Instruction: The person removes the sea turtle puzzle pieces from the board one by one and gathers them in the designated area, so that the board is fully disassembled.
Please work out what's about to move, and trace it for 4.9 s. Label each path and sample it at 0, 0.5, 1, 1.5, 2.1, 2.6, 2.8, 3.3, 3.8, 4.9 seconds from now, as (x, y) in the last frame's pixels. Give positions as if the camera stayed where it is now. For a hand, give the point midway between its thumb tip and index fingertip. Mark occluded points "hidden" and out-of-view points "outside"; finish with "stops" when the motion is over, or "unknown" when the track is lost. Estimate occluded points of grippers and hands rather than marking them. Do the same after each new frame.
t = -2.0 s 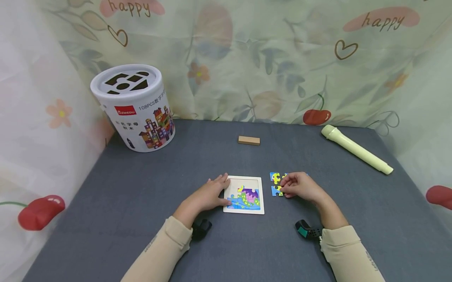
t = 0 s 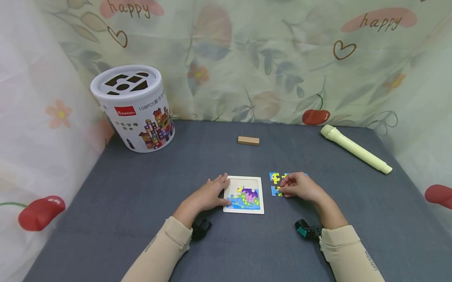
yellow, green and purple puzzle piece: (243, 193) (243, 193) (243, 193) (243, 193) (243, 193) (243, 192) (243, 192) (251, 192) (269, 192) (292, 192)
right hand: (278, 187) (268, 183) (246, 185) (242, 188) (242, 186) (242, 186) (241, 185) (250, 182) (266, 183) (289, 184)

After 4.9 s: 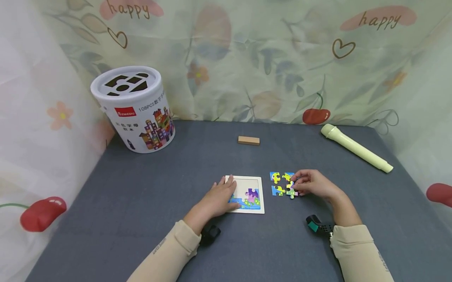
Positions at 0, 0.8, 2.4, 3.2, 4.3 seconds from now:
right hand: (289, 183) (290, 184) (291, 186) (283, 184) (250, 188)

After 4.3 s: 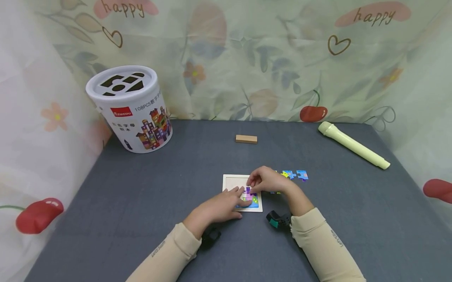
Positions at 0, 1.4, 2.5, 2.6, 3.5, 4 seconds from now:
purple and blue puzzle piece: (251, 192) (253, 191) (276, 189) (280, 189) (300, 189) (305, 189)
right hand: (248, 187) (251, 186) (274, 183) (278, 184) (300, 183) (305, 183)

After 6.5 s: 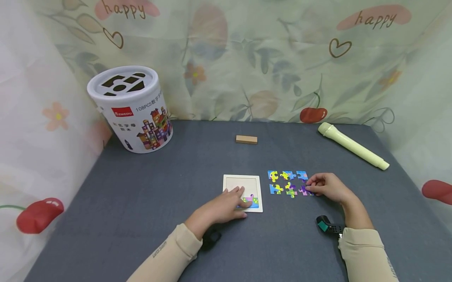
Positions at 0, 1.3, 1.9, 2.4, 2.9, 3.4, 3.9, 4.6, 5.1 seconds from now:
light blue corner puzzle piece: hidden (231, 202) (231, 202) (231, 202) (231, 202) (231, 200) (231, 198) (243, 194) (259, 198)
left hand: (248, 207) (232, 191) (232, 191) unknown
right hand: (303, 185) (266, 177) (238, 181) (232, 194) (232, 196) (233, 195) (232, 193) (243, 186) (259, 189)

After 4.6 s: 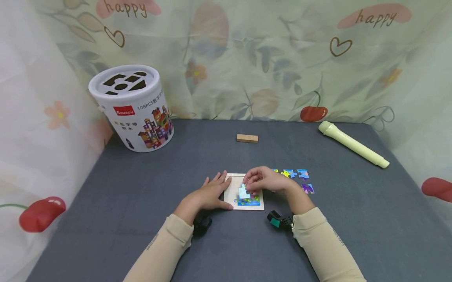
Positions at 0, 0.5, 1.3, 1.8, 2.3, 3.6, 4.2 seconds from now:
light blue corner puzzle piece: (244, 193) (260, 196) (278, 201) stops
right hand: (244, 184) (260, 188) (277, 192) (278, 193) (279, 194) (267, 187) (247, 185)

